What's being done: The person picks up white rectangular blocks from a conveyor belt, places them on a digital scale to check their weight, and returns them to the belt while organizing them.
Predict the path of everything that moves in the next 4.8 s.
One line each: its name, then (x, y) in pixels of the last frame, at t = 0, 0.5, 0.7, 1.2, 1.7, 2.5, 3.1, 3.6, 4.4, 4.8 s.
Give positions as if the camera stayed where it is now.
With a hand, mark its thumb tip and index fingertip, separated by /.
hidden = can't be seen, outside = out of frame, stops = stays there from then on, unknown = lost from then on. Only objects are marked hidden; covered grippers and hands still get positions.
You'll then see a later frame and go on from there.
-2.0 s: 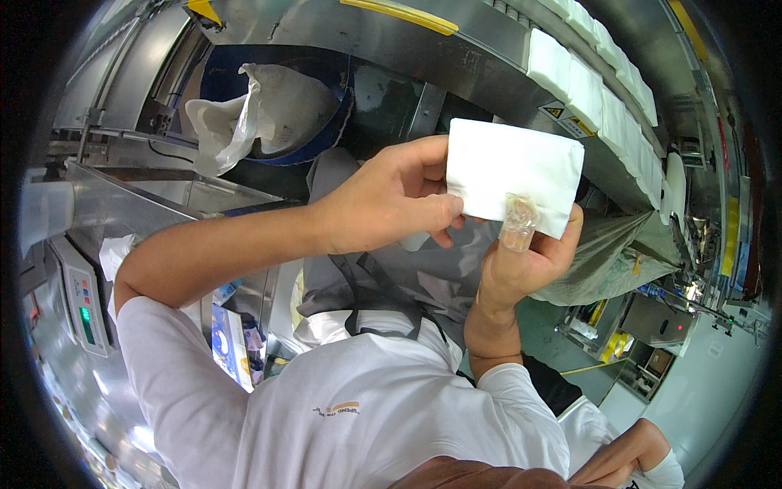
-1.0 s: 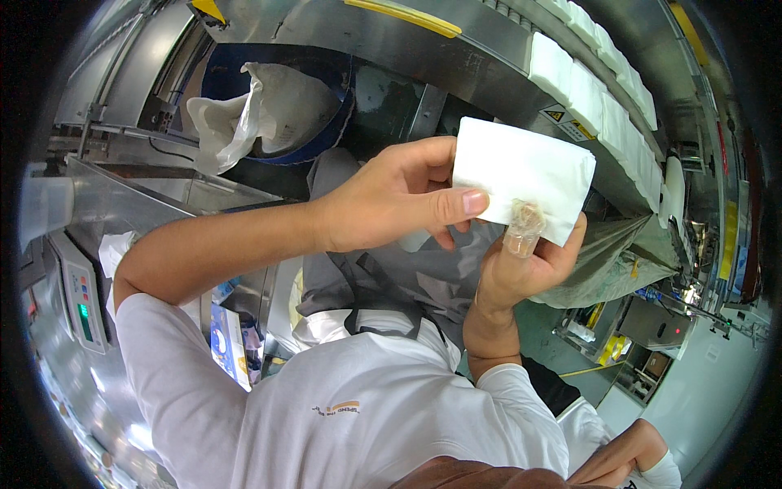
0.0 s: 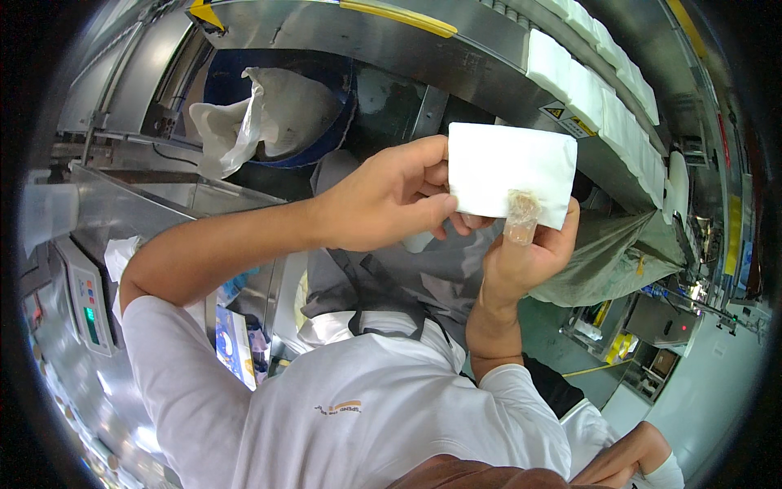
thick stack of white wipes: (512, 172) (506, 162) (508, 166) (474, 148) (465, 187) (406, 270) (391, 275) (374, 296) (348, 320) (340, 310)
folded white wipe: hidden hidden hidden hidden hidden hidden hidden (348, 169) (142, 257) (116, 249)
left hand: (464, 210)/(485, 165) (462, 184)/(484, 158) (479, 185)/(481, 150) (479, 137)/(473, 124) (476, 157)/(462, 145) (398, 280)/(409, 217) (380, 289)/(397, 223) (363, 298)/(377, 263) (340, 326)/(358, 299) (329, 316)/(342, 280)
right hand: (519, 202)/(542, 194) (524, 188)/(535, 179) (525, 186)/(528, 165) (463, 177)/(458, 164) (481, 190)/(482, 165) (433, 255)/(413, 242) (416, 257)/(408, 258) (370, 124)/(365, 116) (134, 239)/(124, 219) (106, 230)/(107, 219)

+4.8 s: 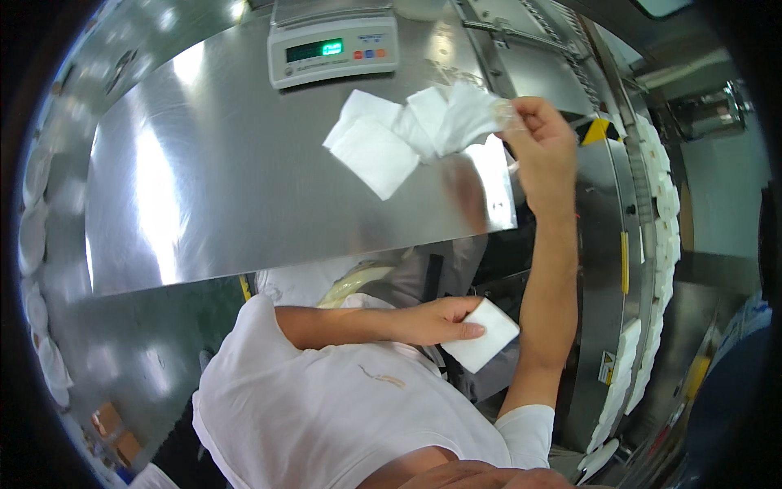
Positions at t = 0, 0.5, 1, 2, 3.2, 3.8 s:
thick stack of white wipes: (481, 335) (512, 331) (541, 331) (540, 335) (541, 326) (552, 332)
folded white wipe: (469, 119) (591, 280) (566, 339) (558, 348) (554, 413) (555, 349)
left hand: (482, 333)/(497, 324) (519, 328)/(534, 319) (554, 316)/(560, 313) (548, 360)/(564, 324) (559, 308)/(562, 311) (565, 342)/(572, 321)
right hand: (501, 116)/(502, 111) (617, 285)/(617, 279) (550, 370)/(562, 367) (574, 364)/(583, 351) (560, 404)/(574, 393) (563, 355)/(571, 342)

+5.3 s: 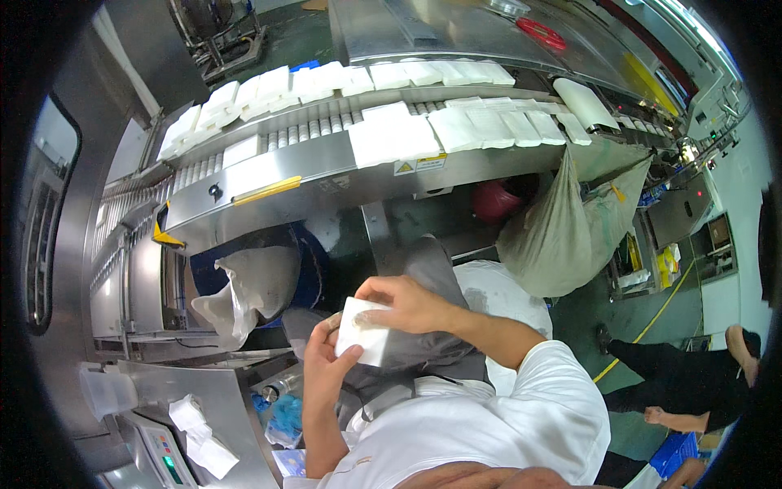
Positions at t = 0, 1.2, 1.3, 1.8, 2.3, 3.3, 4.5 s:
thick stack of white wipes: (363, 331) (148, 464) (148, 465) (149, 464) (146, 479) (337, 320) (330, 309)
left hand: (360, 346)/(343, 317) (139, 474)/(153, 477) (139, 477)/(156, 476) (140, 475)/(154, 475) (151, 487)/(141, 480) (332, 319)/(312, 298) (316, 307)/(303, 287)
right hand: (364, 320)/(358, 304) (338, 316)/(337, 318) (340, 312)/(340, 314) (352, 310)/(352, 311) (351, 316)/(350, 316) (349, 321)/(341, 306) (347, 300)/(338, 290)

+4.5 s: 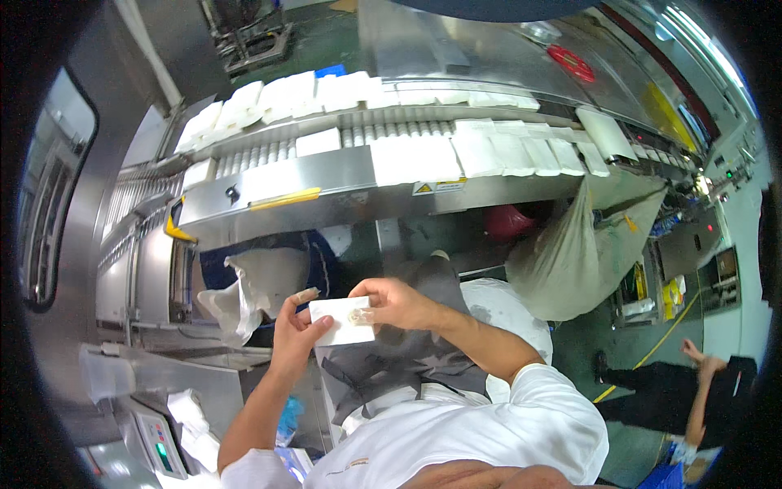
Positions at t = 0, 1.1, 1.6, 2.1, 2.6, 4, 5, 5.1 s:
small stack of white wipes: (202, 447) (202, 447) (202, 447) (202, 447) (202, 447) (224, 444) (262, 380) (266, 378)
left hand: (328, 318)/(315, 296) (305, 305)/(307, 295) (312, 305)/(315, 295) (343, 321)/(340, 311) (352, 318)/(343, 304) (220, 453)/(179, 442) (251, 401)/(229, 371) (260, 398)/(231, 371)
right hand: (358, 313)/(350, 302) (566, 99)/(561, 102) (564, 105)/(565, 112) (534, 142)/(529, 128) (388, 291)/(386, 283) (237, 443)/(199, 416) (274, 365)/(251, 341) (273, 368)/(253, 343)

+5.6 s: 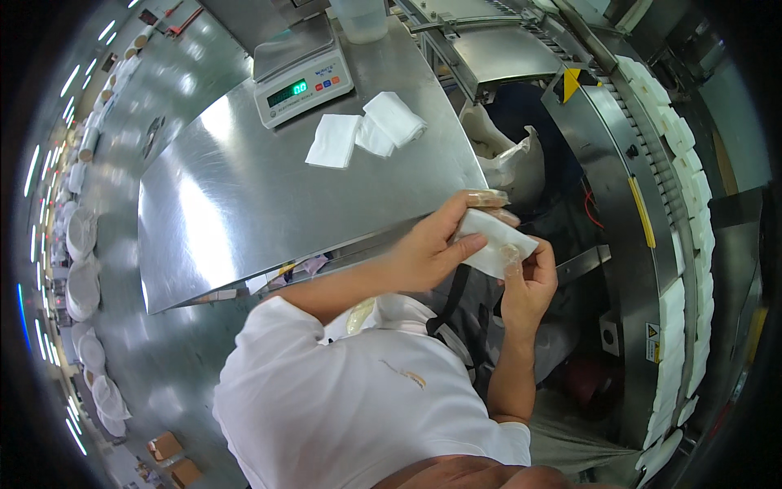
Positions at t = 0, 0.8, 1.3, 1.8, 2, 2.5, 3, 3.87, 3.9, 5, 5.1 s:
small stack of white wipes: (495, 243) (538, 241) (523, 243) (481, 271) (509, 274) (562, 298) (538, 313) (559, 301) (559, 302) (564, 312) (562, 312)
folded white wipe: (395, 119) (395, 119) (415, 121) (511, 221) (542, 248) (571, 256) (557, 258) (571, 273) (569, 276) (583, 295) (578, 293)
left hand: (485, 240)/(500, 200) (391, 105)/(376, 72) (395, 105)/(398, 63) (492, 224)/(523, 174) (529, 258)/(565, 216) (548, 293)/(575, 286) (553, 259)/(561, 251) (563, 282)/(587, 282) (562, 282)/(586, 282) (546, 305)/(583, 294) (543, 310)/(580, 290)
right hand: (508, 251)/(516, 243) (554, 240)/(542, 214) (540, 242)/(542, 224) (494, 270)/(514, 212) (525, 265)/(541, 237) (542, 286)/(572, 270) (543, 324)/(576, 310) (560, 304)/(607, 280) (560, 304)/(609, 280) (564, 312)/(613, 285) (562, 314)/(617, 286)

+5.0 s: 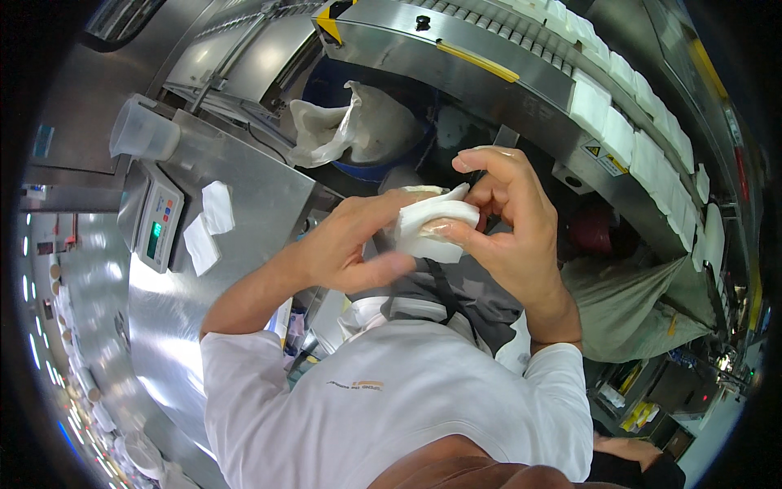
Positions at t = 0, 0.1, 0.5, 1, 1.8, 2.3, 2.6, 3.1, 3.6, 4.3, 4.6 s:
small stack of white wipes: (435, 231) (434, 232) (421, 233) (418, 210) (301, 237) (260, 301) (246, 303) (246, 250) (431, 161) (470, 188) (465, 192)
folded white wipe: (200, 246) (200, 246) (200, 246) (200, 246) (200, 246) (209, 241) (194, 253) (241, 274) (445, 215) (474, 226) (472, 226)
left hand: (409, 241)/(439, 199) (415, 245)/(437, 197) (406, 233)/(426, 195) (403, 197)/(409, 178) (289, 232)/(287, 220) (251, 302)/(249, 286) (239, 303)/(234, 287) (236, 252)/(244, 233) (398, 184)/(414, 169) (469, 225)/(468, 181) (466, 233)/(461, 187)
right hand: (436, 231)/(462, 162) (435, 234)/(464, 162) (436, 260)/(454, 177) (428, 221)/(457, 161) (310, 223)/(297, 185) (213, 227)/(214, 200) (202, 241)/(198, 222) (271, 241)/(239, 211) (473, 211)/(483, 177) (491, 226)/(537, 192) (494, 228)/(542, 199)

